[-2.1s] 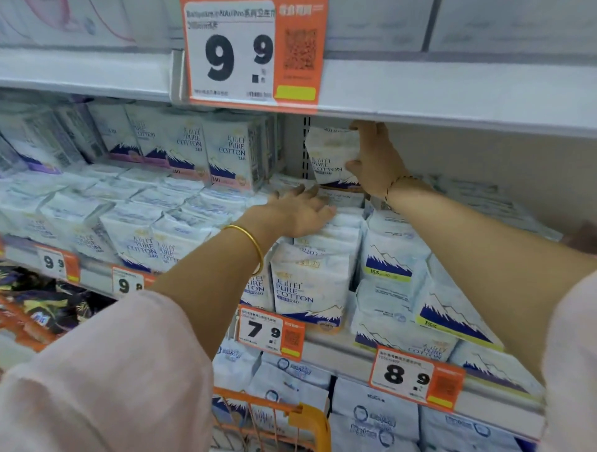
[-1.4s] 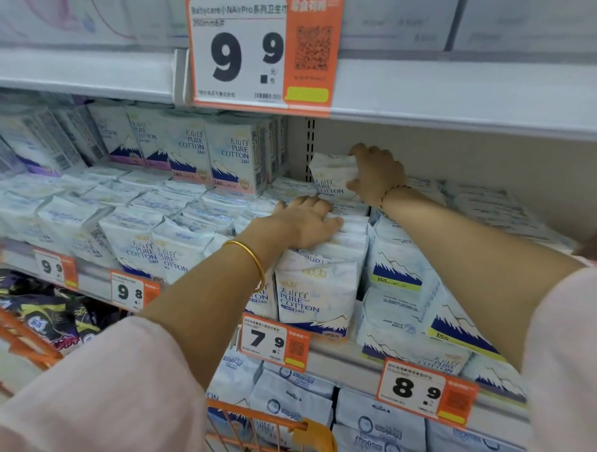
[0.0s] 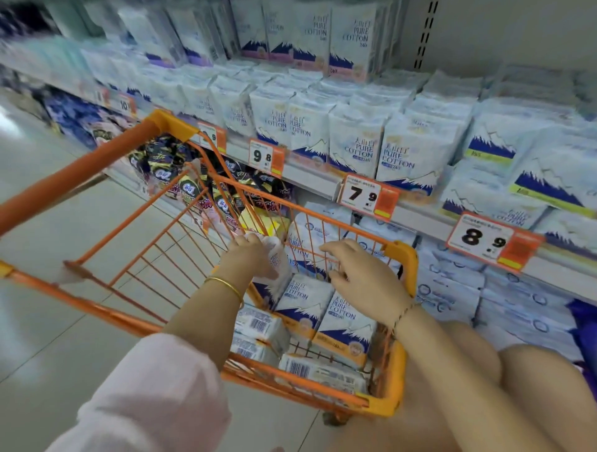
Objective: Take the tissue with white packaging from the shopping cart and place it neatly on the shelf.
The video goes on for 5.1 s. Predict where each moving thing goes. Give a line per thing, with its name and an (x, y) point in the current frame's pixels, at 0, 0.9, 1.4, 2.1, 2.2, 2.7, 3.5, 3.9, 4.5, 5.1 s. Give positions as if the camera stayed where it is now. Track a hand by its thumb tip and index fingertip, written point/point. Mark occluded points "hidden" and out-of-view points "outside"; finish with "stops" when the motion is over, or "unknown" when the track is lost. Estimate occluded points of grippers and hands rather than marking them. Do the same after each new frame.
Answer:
white tissue pack with blue mountain: (269, 261) (359, 171) (438, 28) (408, 69) (410, 65) hidden hidden hidden hidden hidden
white tissue pack with blue mountain: (268, 289) (268, 289) (268, 289) (268, 289) (268, 289) (268, 289) (260, 258) (367, 126) (469, 32) (466, 44)
left hand: (278, 273)/(245, 232) (356, 177)/(361, 135) (390, 86)/(387, 73) (403, 83)/(398, 87) (400, 80)/(397, 82) (253, 190)/(260, 182) (250, 253)/(250, 242) (349, 132)/(375, 87) (437, 77)/(435, 64) (436, 86)/(431, 81)
right hand: (329, 264)/(319, 241) (383, 176)/(391, 131) (473, 41)/outside (430, 72)/(421, 66) (437, 62)/(424, 53) (305, 226)/(284, 216) (327, 246)/(310, 236) (374, 145)/(387, 95) (501, 36)/(500, 3) (491, 40)/(491, 11)

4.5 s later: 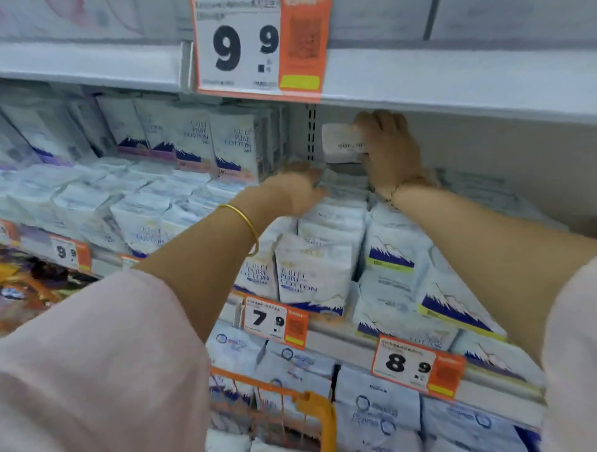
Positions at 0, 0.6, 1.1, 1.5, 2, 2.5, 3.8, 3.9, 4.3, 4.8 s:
white tissue pack with blue mountain: (345, 144) (346, 147) (344, 167) hidden hidden hidden hidden hidden hidden hidden
white tissue pack with blue mountain: outside outside outside outside outside outside (284, 220) (298, 199) (330, 145) (310, 136)
left hand: (325, 185)/(322, 168) (327, 189)/(323, 180) (325, 189)/(322, 181) (285, 206)/(289, 184) (158, 447)/(165, 443) outside (258, 220)/(244, 173) (274, 197)/(266, 146) (286, 175)/(290, 163) (295, 185)/(295, 180)
right hand: (373, 148)/(365, 120) (367, 145)/(361, 121) (367, 165)/(356, 152) (326, 192)/(296, 160) (221, 438)/(198, 420) (236, 435)/(218, 421) (328, 235)/(380, 161) (314, 215)/(340, 158) (330, 142)/(338, 143) (308, 142)/(330, 131)

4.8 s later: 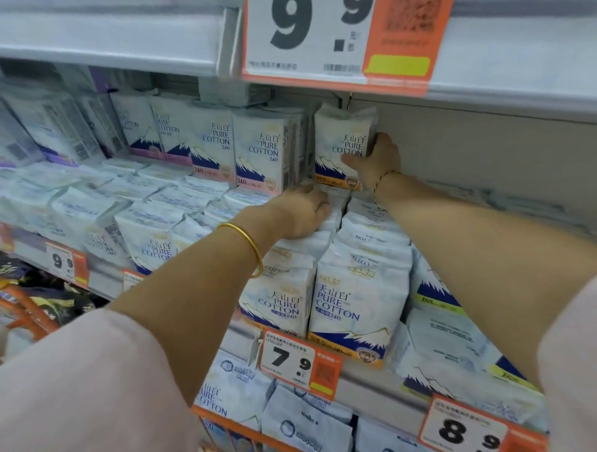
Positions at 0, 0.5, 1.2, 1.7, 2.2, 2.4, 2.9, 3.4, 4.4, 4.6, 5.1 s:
white tissue pack with blue mountain: (343, 147) (331, 148) (336, 212) (336, 212) (336, 212) (336, 212) (336, 212) hidden hidden hidden hidden
white tissue pack with blue mountain: outside outside outside outside outside outside (301, 311) (333, 150) (326, 164) stops
left hand: (325, 202)/(323, 195) (322, 198)/(318, 195) outside outside outside outside (276, 327)/(277, 258) (297, 207)/(290, 193) (256, 221)/(269, 206) (164, 396)/(168, 421) outside
right hand: (340, 153)/(364, 142) (334, 154)/(341, 154) outside outside outside outside (325, 333)/(347, 298) (340, 148)/(362, 143) (313, 194)/(316, 170) outside outside

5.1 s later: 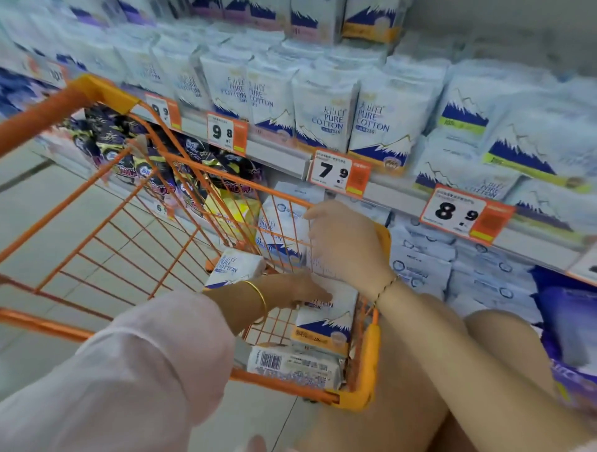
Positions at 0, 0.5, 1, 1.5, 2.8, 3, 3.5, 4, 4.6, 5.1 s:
white tissue pack with blue mountain: (326, 315) (288, 235) (378, 4) (370, 4) (365, 9) (365, 9) (365, 9) (365, 9) hidden hidden
white tissue pack with blue mountain: (233, 271) (233, 271) (233, 271) (233, 271) (238, 280) (244, 283) (300, 298) (274, 269) outside (362, 4)
left hand: (330, 297)/(320, 286) (307, 224)/(298, 204) (348, 16)/(332, 17) (348, 55)/(339, 67) (249, 276)/(232, 258) (253, 274)/(234, 259) (284, 297)/(278, 295) (277, 264)/(267, 245) (333, 22)/outside (311, 36)/outside
right hand: (320, 223)/(303, 215) (356, 167)/(352, 156) outside outside (293, 241)/(278, 241) (292, 241)/(282, 241) (299, 236)/(289, 231) (294, 205)/(289, 190) outside (374, 8)/(394, 8)

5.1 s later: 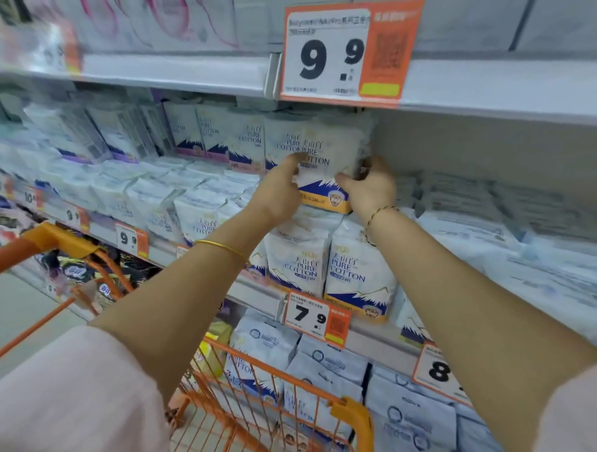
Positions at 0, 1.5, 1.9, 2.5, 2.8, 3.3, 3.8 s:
white tissue pack with blue mountain: hidden outside outside outside (265, 355) (300, 168) (319, 176)
left hand: (282, 189)/(304, 153) outside outside (234, 380)/(224, 372) (225, 299)/(241, 300) (283, 171)/(267, 155) (301, 189)/(289, 155)
right hand: (339, 169)/(356, 167) (251, 449)/(245, 440) (253, 446)/(248, 436) (238, 413)/(242, 352) (311, 314)/(341, 261) (318, 194)/(338, 188) (310, 208)/(353, 208)

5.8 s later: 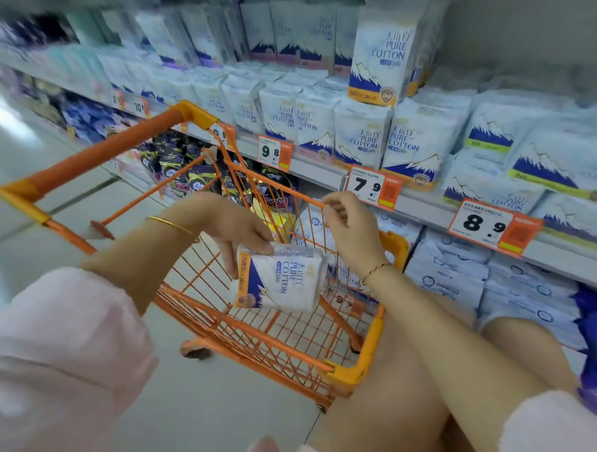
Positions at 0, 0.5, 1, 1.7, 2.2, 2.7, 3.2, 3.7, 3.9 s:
white tissue pack with blue mountain: (279, 279) (371, 101) (379, 33) (373, 31) (369, 31) stops
left hand: (271, 249)/(264, 260) (319, 118)/(330, 134) (362, 76)/(361, 68) (358, 82)/(355, 54) (352, 66)/(353, 40) (350, 51)/(357, 41) (347, 53)/(350, 45) (348, 49)/(333, 36) (350, 51)/(327, 39)
right hand: (327, 204)/(319, 201) (359, 130)/(371, 124) (374, 72)/(422, 45) (367, 71)/(409, 52) (372, 70)/(407, 53) (386, 68)/(411, 52) (379, 73)/(410, 54) (378, 71)/(415, 44) (380, 72)/(417, 45)

